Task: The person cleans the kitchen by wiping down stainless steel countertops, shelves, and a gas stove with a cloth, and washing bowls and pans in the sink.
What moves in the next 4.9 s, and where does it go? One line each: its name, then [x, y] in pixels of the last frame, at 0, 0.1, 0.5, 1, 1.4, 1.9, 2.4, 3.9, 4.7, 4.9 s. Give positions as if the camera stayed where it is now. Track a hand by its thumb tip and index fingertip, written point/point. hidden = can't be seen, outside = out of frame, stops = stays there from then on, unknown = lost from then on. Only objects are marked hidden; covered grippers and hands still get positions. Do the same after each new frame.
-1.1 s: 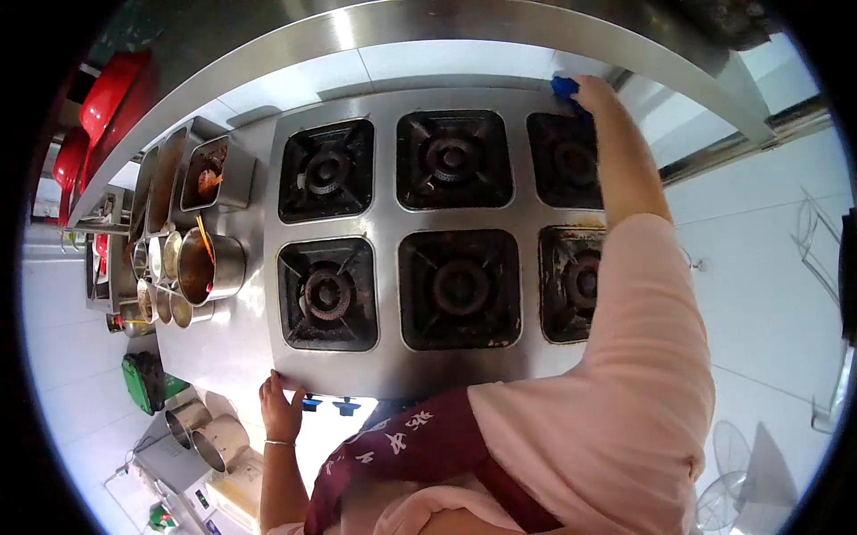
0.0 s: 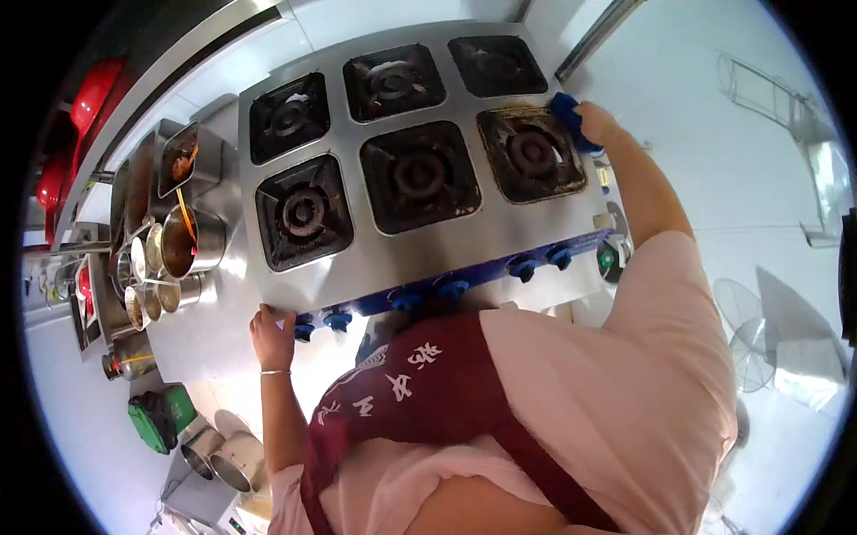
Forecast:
blue cleaning cloth: [572, 123] [581, 141] [633, 285] [604, 252] [484, 235] [521, 264] [363, 304] [234, 127] [250, 292] [271, 357]
left hand: [291, 317]/[262, 304] [291, 317]/[263, 304] [291, 316]/[264, 306] [292, 317]/[266, 310] [292, 315]/[265, 308] [291, 318]/[268, 312] [290, 318]/[265, 310] [284, 317]/[253, 303] [266, 333]/[238, 327] [240, 357]/[231, 349]
right hand: [586, 122]/[576, 110] [596, 143]/[585, 130] [643, 270]/[632, 263] [611, 251]/[603, 230] [491, 233]/[486, 205] [536, 269]/[516, 250] [369, 289]/[342, 281] [234, 118]/[232, 113] [256, 285]/[252, 276] [270, 352]/[260, 345]

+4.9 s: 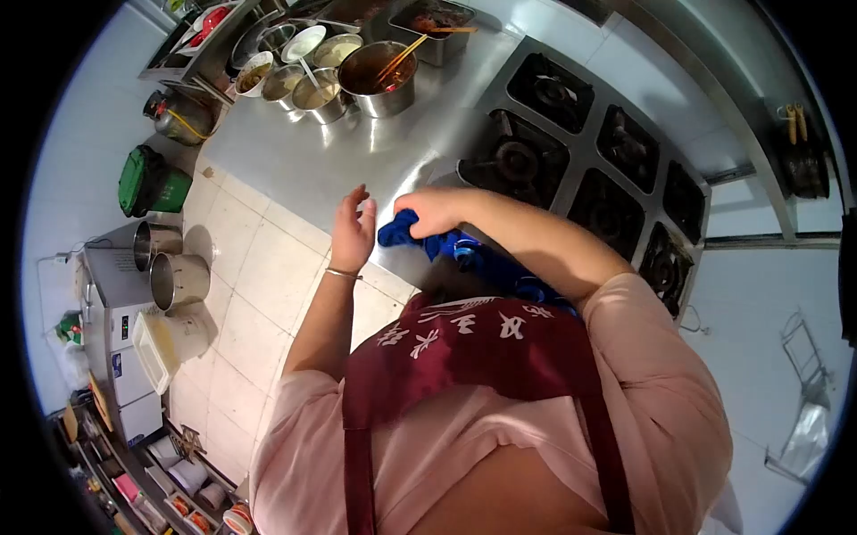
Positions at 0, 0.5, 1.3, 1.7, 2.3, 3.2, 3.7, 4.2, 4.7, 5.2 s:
blue cleaning cloth: [406, 231] [439, 193] [488, 79] [545, 124] [478, 90] [500, 88] [435, 168] [452, 176] [453, 203] [465, 209]
left hand: [374, 203]/[365, 187] [375, 188]/[408, 181] [415, 208]/[420, 200] [402, 199]/[406, 192] [392, 214]/[396, 208] [369, 237]/[376, 231] [352, 250]/[359, 245] [342, 257]/[349, 251] [329, 266]/[337, 260] [325, 267]/[332, 262]
right hand: [416, 228]/[403, 212] [464, 169]/[438, 172] [498, 84]/[491, 68] [563, 128]/[545, 120] [493, 88]/[484, 84] [516, 92]/[499, 80] [448, 162]/[437, 158] [465, 185]/[462, 172] [465, 208]/[467, 199] [471, 213]/[472, 202]

